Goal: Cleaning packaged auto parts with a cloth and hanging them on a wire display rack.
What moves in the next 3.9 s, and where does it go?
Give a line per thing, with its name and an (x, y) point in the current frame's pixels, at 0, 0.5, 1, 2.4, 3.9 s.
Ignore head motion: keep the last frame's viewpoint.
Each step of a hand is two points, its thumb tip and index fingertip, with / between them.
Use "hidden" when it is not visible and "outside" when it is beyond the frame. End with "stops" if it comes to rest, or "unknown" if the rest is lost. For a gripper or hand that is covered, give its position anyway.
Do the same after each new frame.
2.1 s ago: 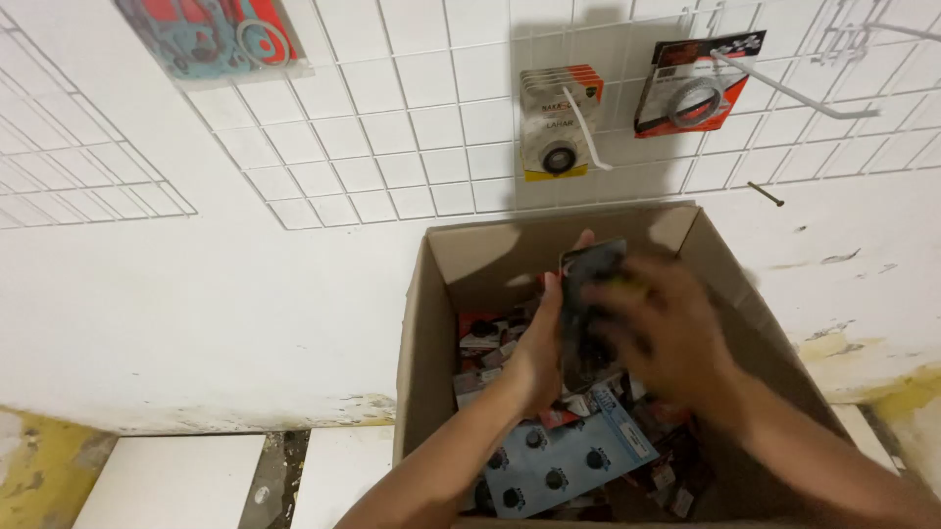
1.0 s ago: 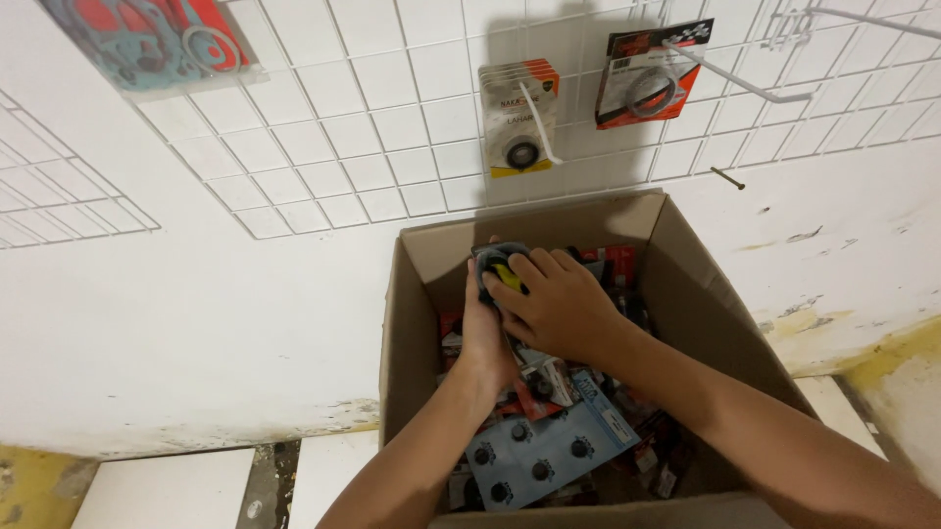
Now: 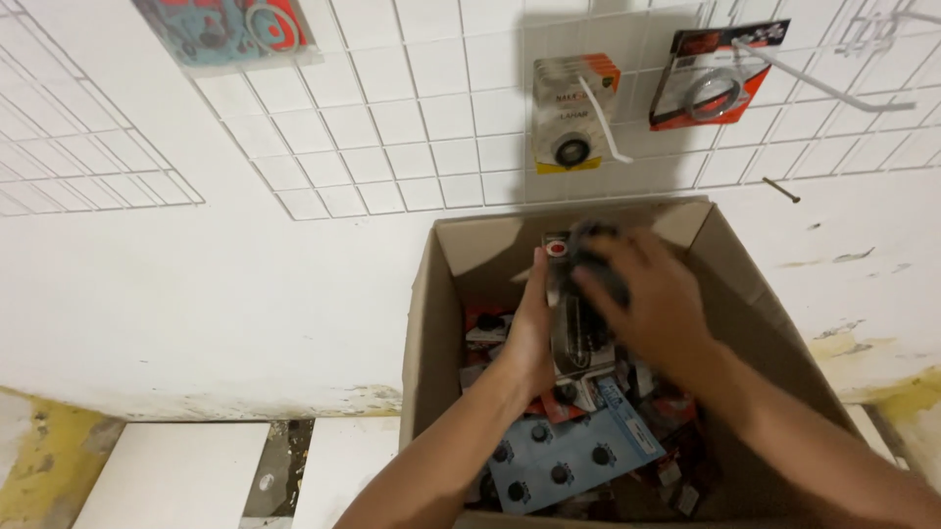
gray cloth with black and yellow patches: (595, 267) (565, 282) (591, 271) (580, 308) (571, 359)
left hand: (533, 255)/(567, 268) (538, 248)/(558, 252) (542, 236)/(549, 247) (526, 265)/(599, 266) (507, 255)/(591, 263)
right hand: (580, 275)/(591, 240) (580, 297)/(558, 286) (617, 274)/(592, 255) (574, 336)/(569, 302) (574, 401)/(570, 374)

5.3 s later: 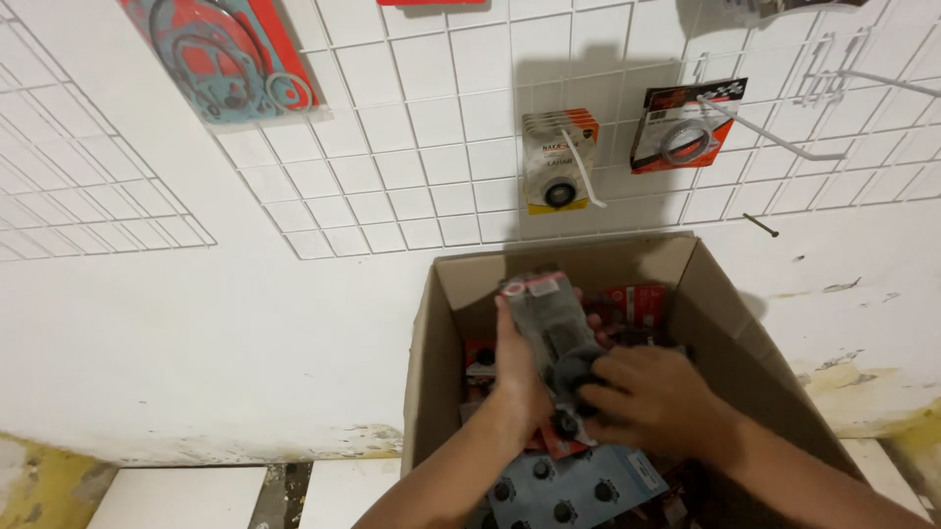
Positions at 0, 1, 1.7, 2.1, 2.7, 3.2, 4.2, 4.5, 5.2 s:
gray cloth with black and yellow patches: (582, 376) (646, 310) (573, 363) (596, 319) (623, 295) (608, 316) (599, 350) (593, 362) (616, 344)
black chain package with red logo: (553, 350) (587, 344) (564, 334) (596, 368) (587, 360) (563, 339) (600, 366) (598, 351) (569, 339)
left hand: (495, 295)/(577, 290) (537, 293)/(601, 298) (516, 285)/(600, 296) (561, 304)/(618, 319) (543, 305)/(602, 308) (518, 260)/(539, 287) (562, 317)/(617, 316) (559, 307)/(626, 326) (535, 292)/(583, 289)
right hand: (589, 420)/(586, 389) (627, 291)/(640, 274) (578, 393)/(565, 372) (596, 353)/(582, 323) (614, 314)/(610, 289) (597, 329)/(593, 309) (597, 349)/(592, 319) (592, 397)/(583, 371) (603, 366)/(609, 333)

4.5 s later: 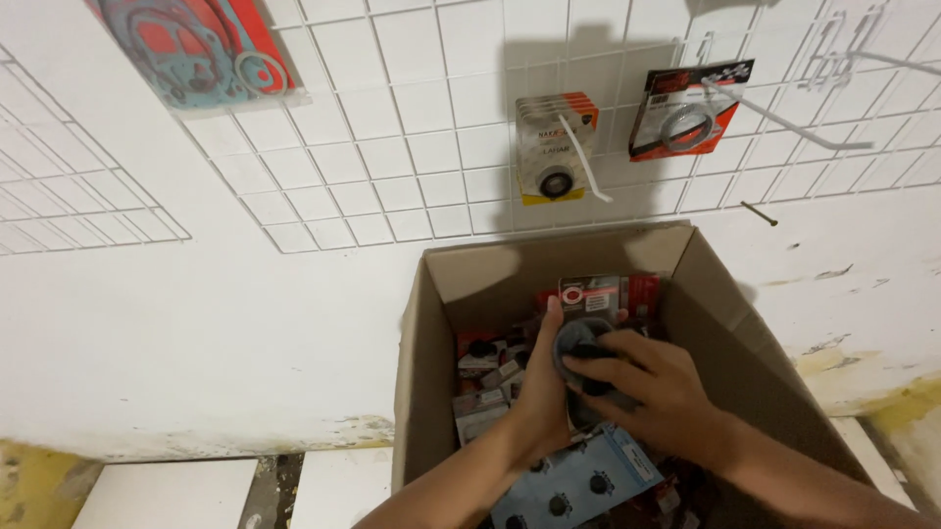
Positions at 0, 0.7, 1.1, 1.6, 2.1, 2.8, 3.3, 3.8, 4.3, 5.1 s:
gray cloth with black and yellow patches: (587, 357) (610, 338) (597, 335) (603, 347) (609, 395) hidden hidden hidden hidden hidden
black chain package with red logo: (593, 345) (563, 333) (591, 362) (542, 324) (563, 311) (860, 85) hidden hidden hidden hidden
left hand: (552, 301)/(621, 319) (528, 286)/(576, 281) (559, 305)/(612, 314) (557, 291)/(564, 292) (544, 281)/(554, 269) (774, 103)/(796, 52) unknown
right hand: (586, 392)/(577, 366) (597, 360)/(603, 326) (588, 359)/(588, 330) (600, 321)/(605, 303) (600, 363)/(595, 344) (894, 138)/(870, 101) unknown

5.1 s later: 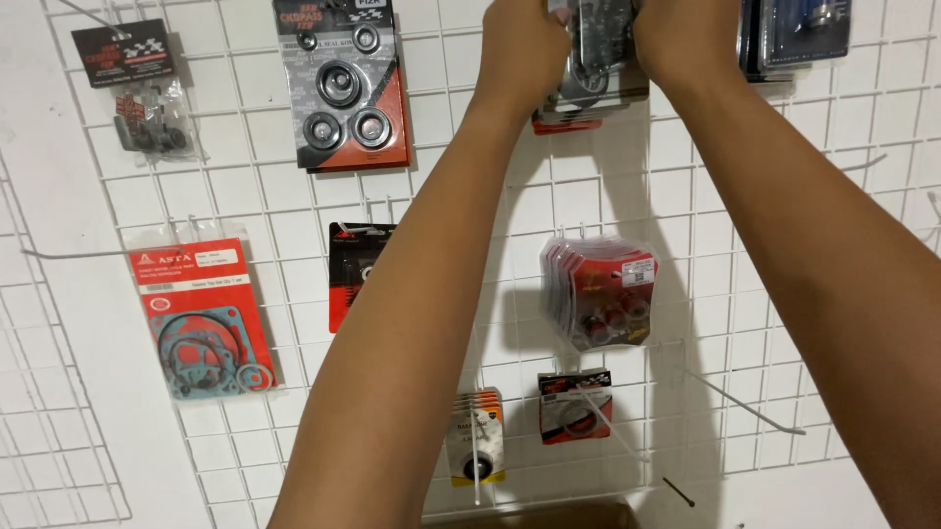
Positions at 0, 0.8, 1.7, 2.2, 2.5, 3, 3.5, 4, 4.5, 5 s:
black chain package with red logo: (601, 37) (594, 94) hidden hidden hidden hidden hidden hidden hidden hidden
left hand: (556, 20)/(561, 17) (560, 108)/(549, 67) outside outside outside outside outside outside outside outside

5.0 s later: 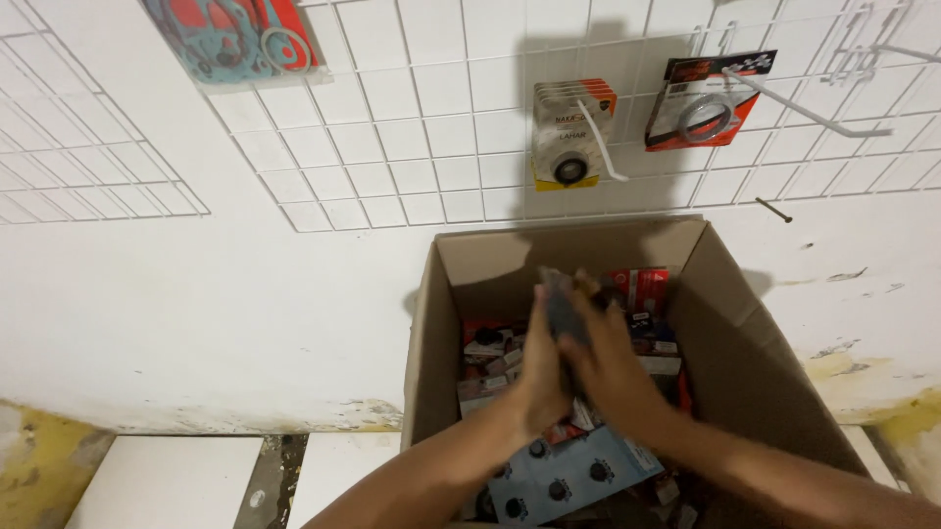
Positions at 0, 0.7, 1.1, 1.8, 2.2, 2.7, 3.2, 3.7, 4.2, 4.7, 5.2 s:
gray cloth with black and yellow patches: (569, 316) (639, 289) (583, 345) (576, 334) (570, 355) (576, 340) (571, 332) (569, 347) (594, 328) (624, 298) (641, 294)
blue part in clear blister pack: (559, 323) (593, 333) (574, 340) (569, 337) (558, 335) (568, 338) (563, 326) (532, 303) (535, 304) (589, 333) (609, 337)
left hand: (539, 293)/(588, 295) (548, 273)/(604, 303) (547, 305)/(591, 306) (544, 304)/(590, 308) (534, 296)/(581, 319) (541, 283)/(584, 306) (541, 275)/(582, 299) (486, 262)/(547, 266) (501, 273)/(554, 268) (566, 283)/(607, 317) (565, 273)/(633, 306)
right hand: (564, 339)/(566, 285) (616, 286)/(633, 251) (580, 349)/(574, 304) (573, 348)/(570, 299) (569, 367)/(558, 319) (575, 355)/(562, 308) (569, 359)/(553, 315) (574, 376)/(561, 333) (588, 343)/(585, 320) (625, 297)/(620, 280) (637, 292)/(634, 281)

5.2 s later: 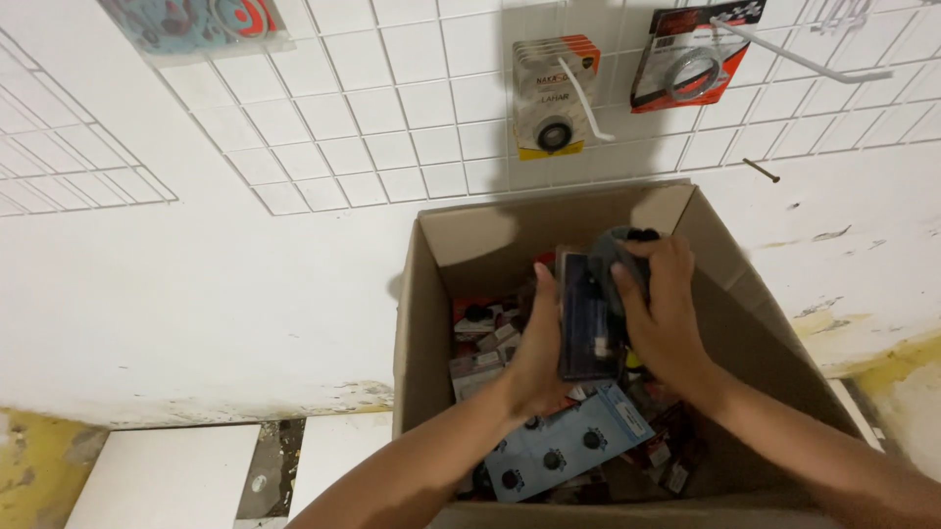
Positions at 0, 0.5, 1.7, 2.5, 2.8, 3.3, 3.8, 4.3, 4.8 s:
gray cloth with black and yellow patches: (620, 269) (645, 263) (628, 264) (607, 273) (611, 288) (600, 302) (570, 352) (570, 297) (572, 302)
blue part in clear blister pack: (590, 314) (592, 312) (582, 307) (581, 316) (561, 294) (560, 307) (520, 305) (567, 338) (569, 329)
left hand: (542, 251)/(613, 281) (548, 244)/(616, 285) (543, 237)/(564, 271) (556, 257)/(580, 256) (507, 241)/(548, 264) (510, 269)/(565, 279) (468, 272)/(534, 262) (528, 287)/(593, 286) (533, 273)/(595, 292)
right hand: (616, 267)/(613, 256) (644, 262)/(641, 239) (620, 285)/(606, 255) (604, 295)/(585, 266) (607, 300)/(596, 278) (598, 329)/(591, 290) (569, 360)/(573, 334) (578, 332)/(554, 299) (590, 328)/(563, 296)

